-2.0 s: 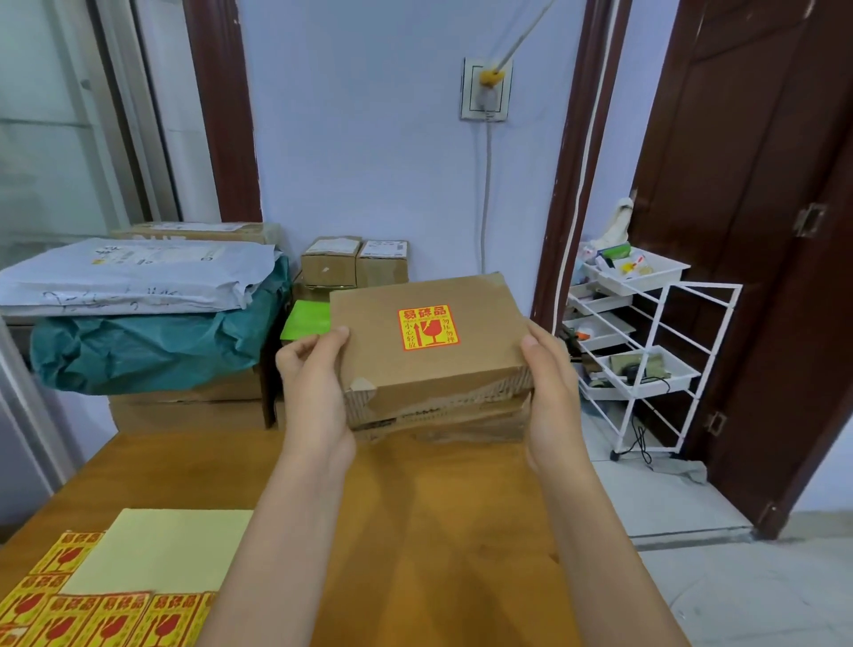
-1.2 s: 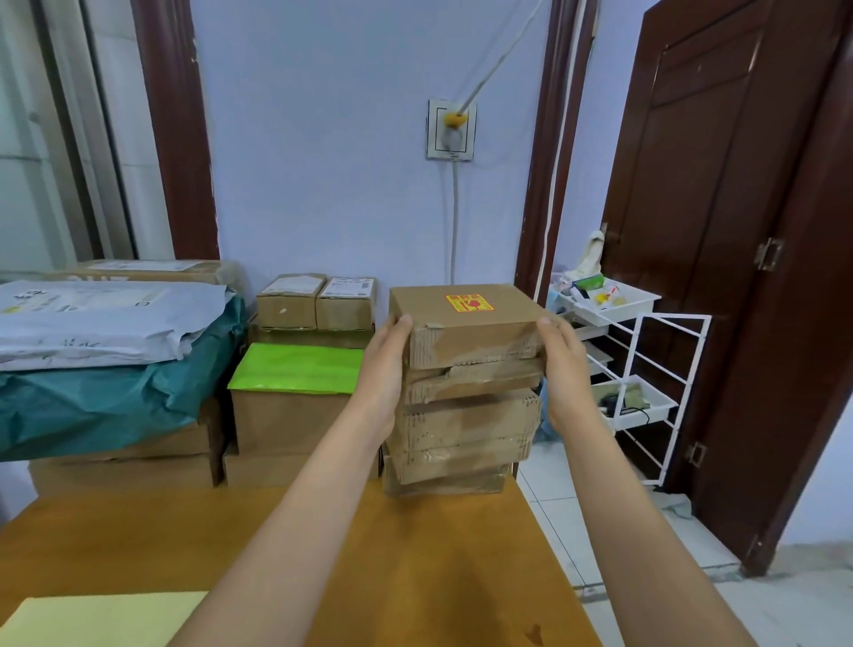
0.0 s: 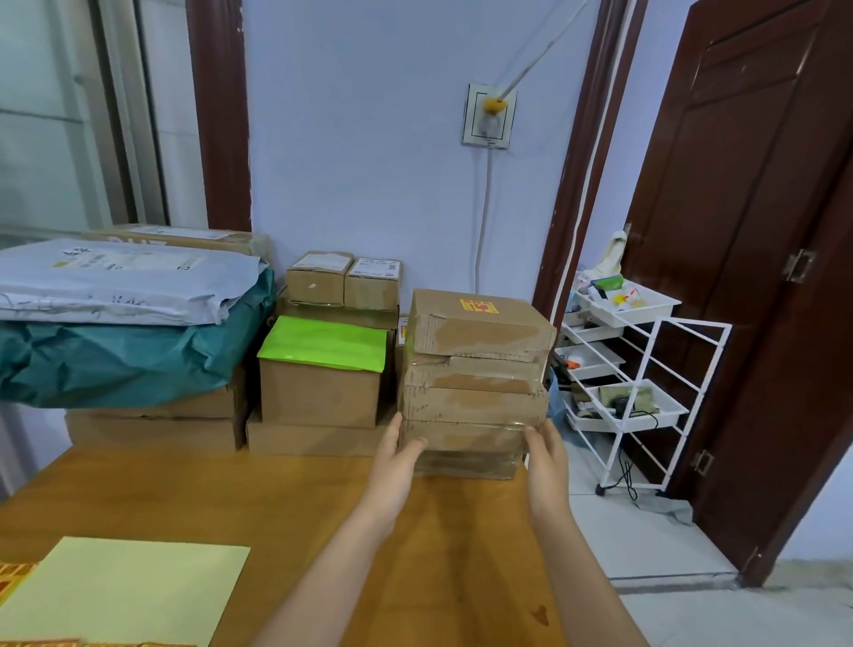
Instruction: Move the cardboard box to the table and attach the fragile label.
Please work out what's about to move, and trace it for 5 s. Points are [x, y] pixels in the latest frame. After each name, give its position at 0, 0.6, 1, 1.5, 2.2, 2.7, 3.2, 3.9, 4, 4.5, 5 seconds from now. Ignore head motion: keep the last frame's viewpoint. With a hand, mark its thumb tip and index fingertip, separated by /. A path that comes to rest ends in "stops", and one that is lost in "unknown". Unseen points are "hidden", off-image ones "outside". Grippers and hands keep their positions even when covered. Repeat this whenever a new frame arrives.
cardboard box with white shipping label: [321, 390] [321, 390] [321, 390] [324, 392] [301, 453] [321, 529] [324, 588] [323, 588] [323, 587] [333, 572] [323, 590]
bright green envelope: [325, 343] [325, 343] [325, 343] [325, 345] [302, 398] [326, 463] [332, 512] [333, 514] [334, 511] [344, 499] [339, 511]
left hand: [422, 436]/[401, 406] [308, 440]/[306, 419] [272, 391]/[247, 377] [262, 369]/[263, 370] [246, 442]/[235, 442] [261, 523]/[240, 521] [259, 584]/[238, 541] [264, 592]/[254, 550] [270, 592]/[260, 549] [278, 605]/[231, 540] [193, 626]/[194, 581]
right hand: [527, 427]/[531, 411] [373, 477]/[366, 458] [348, 407]/[384, 381] [345, 394]/[382, 376] [335, 472]/[372, 434] [354, 533]/[398, 497] [373, 599]/[415, 536] [357, 595]/[406, 540] [361, 594]/[402, 540] [398, 594]/[423, 567] outside

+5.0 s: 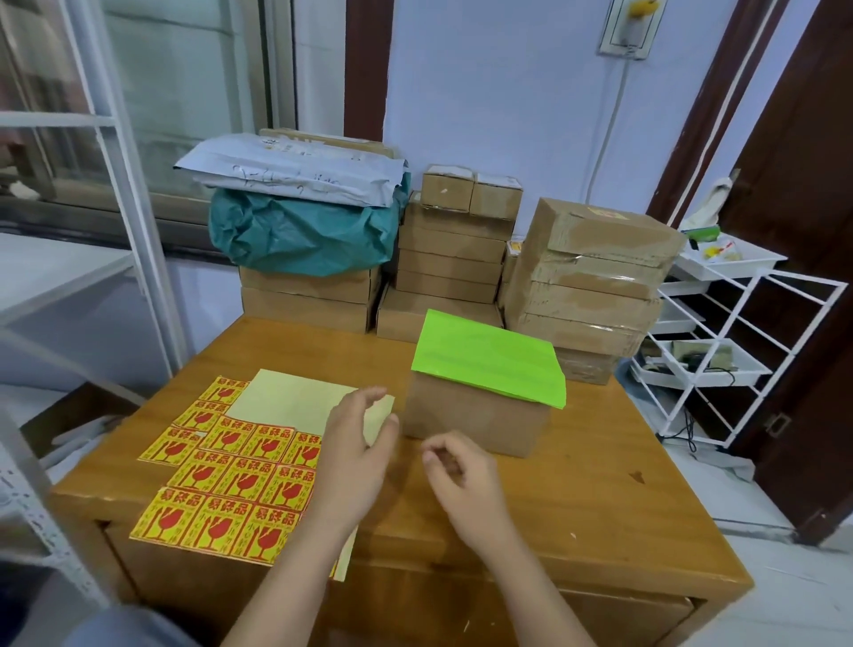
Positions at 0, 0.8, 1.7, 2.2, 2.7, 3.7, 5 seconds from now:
yellow and red fragile sticker: [307, 451] [307, 451] [345, 427] [482, 417] [560, 326] [530, 334] [517, 341]
left hand: [394, 414]/[392, 386] [349, 472]/[328, 441] [317, 443]/[331, 426] [460, 406]/[445, 411] [468, 321]/[490, 331] [483, 324]/[475, 339] [477, 323]/[445, 308]
right hand: [424, 453]/[415, 459] [346, 439]/[336, 430] [373, 407]/[370, 410] [465, 380]/[458, 383] [544, 328]/[535, 330] [512, 332]/[519, 345] [498, 333]/[520, 328]

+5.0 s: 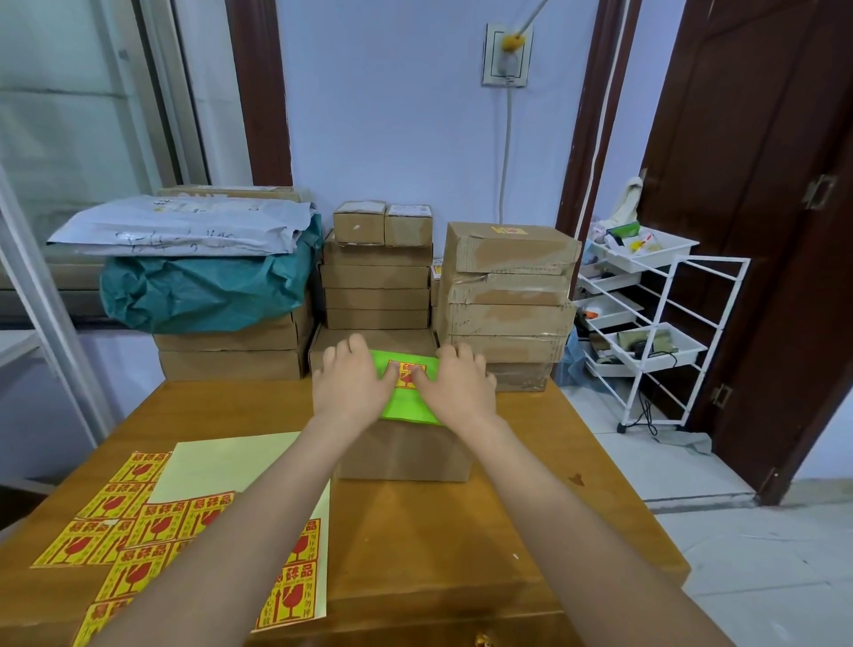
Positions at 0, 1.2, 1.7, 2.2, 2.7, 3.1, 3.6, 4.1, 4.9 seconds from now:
cardboard box with white shipping label: [404, 444] [404, 444] [404, 444] [404, 444] [404, 444] [413, 410] [416, 441] [413, 454] [425, 458]
bright green envelope: [408, 391] [408, 391] [407, 388] [419, 384] [378, 407] stops
left hand: [394, 356]/[362, 345] [388, 353]/[354, 345] [349, 359]/[332, 367] [365, 362]/[355, 372] [315, 380]/[329, 389] [338, 387]/[346, 383] [340, 426]/[344, 421] [322, 408]/[314, 409] [375, 460]/[381, 417]
right hand: [416, 363]/[441, 353] [421, 358]/[441, 354] [464, 373]/[477, 378] [467, 377]/[465, 375] [508, 428]/[487, 418] [491, 394]/[481, 382] [502, 424]/[486, 428] [503, 430]/[496, 407] [476, 453]/[453, 445]

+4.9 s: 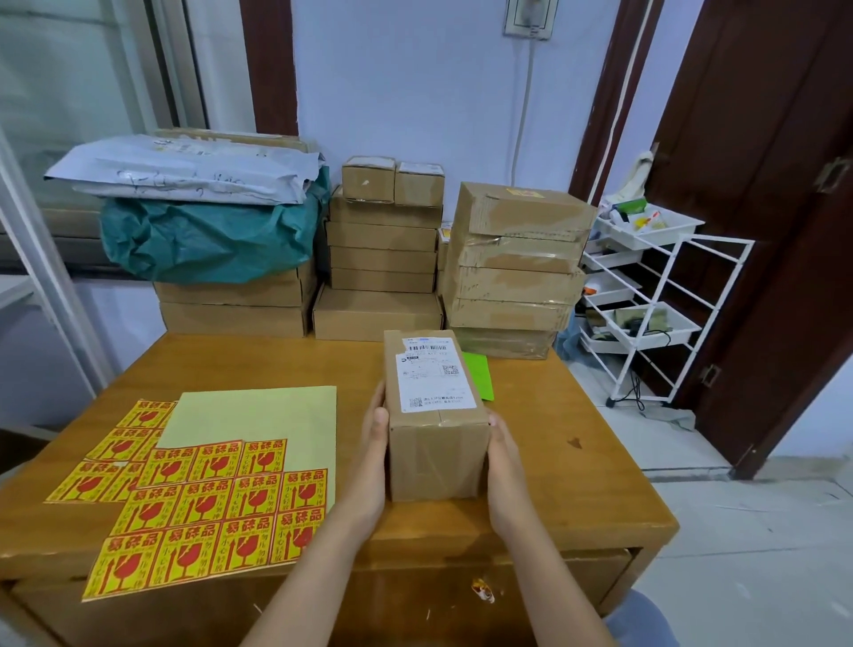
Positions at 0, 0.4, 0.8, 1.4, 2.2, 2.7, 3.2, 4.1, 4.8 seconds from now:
yellow and red fragile sticker: [305, 490] [305, 490] [305, 490] [305, 490] [305, 490] [308, 478] [305, 459] [418, 349] [432, 357]
left hand: [389, 411]/[390, 374] [382, 407]/[386, 377] [390, 417]/[390, 392] [237, 404]/[252, 388] [250, 436]/[249, 425] [274, 474]/[277, 476] [295, 507]/[284, 470] [385, 342]/[397, 352] [410, 348]/[411, 367]
right hand: [483, 411]/[459, 404] [478, 416]/[452, 408] [514, 431]/[502, 415] [291, 458]/[284, 428] [317, 448]/[293, 462] [297, 458]/[294, 461] [310, 433]/[303, 433] [460, 328]/[451, 325] [454, 349]/[452, 363]

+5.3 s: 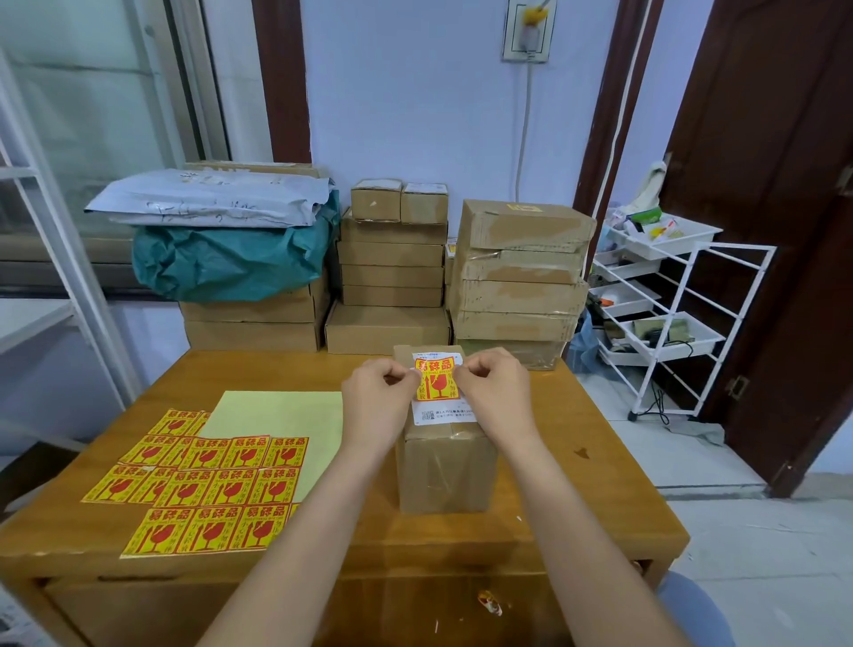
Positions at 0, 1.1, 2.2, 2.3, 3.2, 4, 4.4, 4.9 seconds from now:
left hand: [415, 367]/[417, 385] [417, 381]/[411, 390] [407, 345]/[394, 330] [422, 352]/[406, 335] [418, 357]/[405, 349] [414, 350]/[411, 351] [427, 361]/[406, 344] [405, 360]/[411, 346]
right hand: [463, 375]/[464, 390] [467, 381]/[464, 396] [459, 349]/[457, 355] [457, 353]/[449, 361] [442, 362]/[453, 355] [445, 356]/[450, 351] [444, 362]/[453, 341] [454, 363]/[447, 352]

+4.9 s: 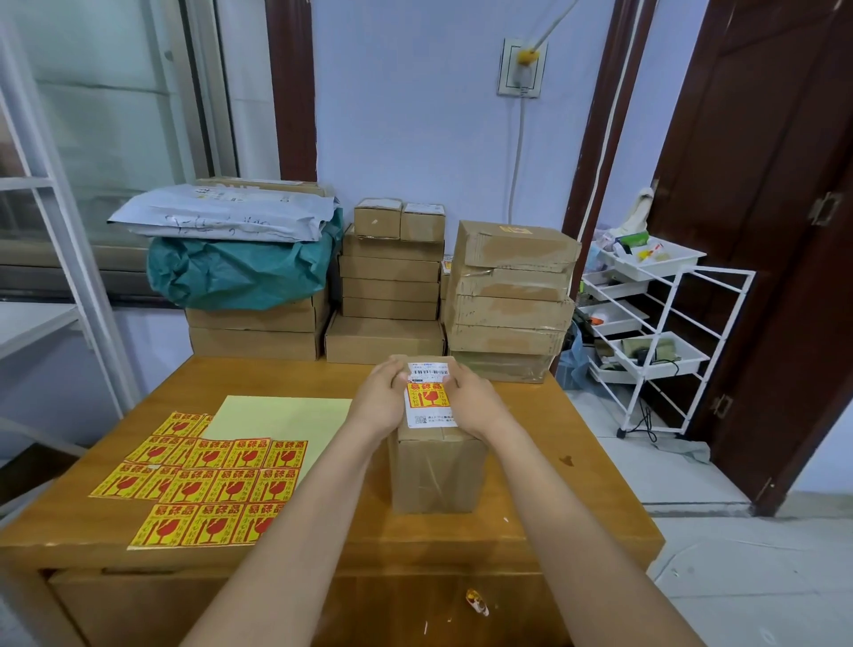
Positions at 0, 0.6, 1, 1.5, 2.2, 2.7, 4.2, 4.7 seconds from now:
cardboard box with white shipping label: [436, 435] [433, 431] [442, 428] [543, 421] [541, 392] [521, 385] hidden hidden
left hand: [403, 368]/[408, 356] [382, 396]/[390, 385] [389, 411]/[404, 400] [510, 399]/[516, 385] [541, 384]/[512, 363] [458, 373]/[464, 374] [360, 186]/[357, 187] [363, 190]/[369, 204]
right hand: [448, 373]/[442, 362] [476, 407]/[462, 402] [490, 420]/[467, 408] [608, 416]/[569, 406] [587, 391]/[561, 383] [531, 367]/[529, 366] [423, 192]/[443, 186] [428, 201]/[447, 200]

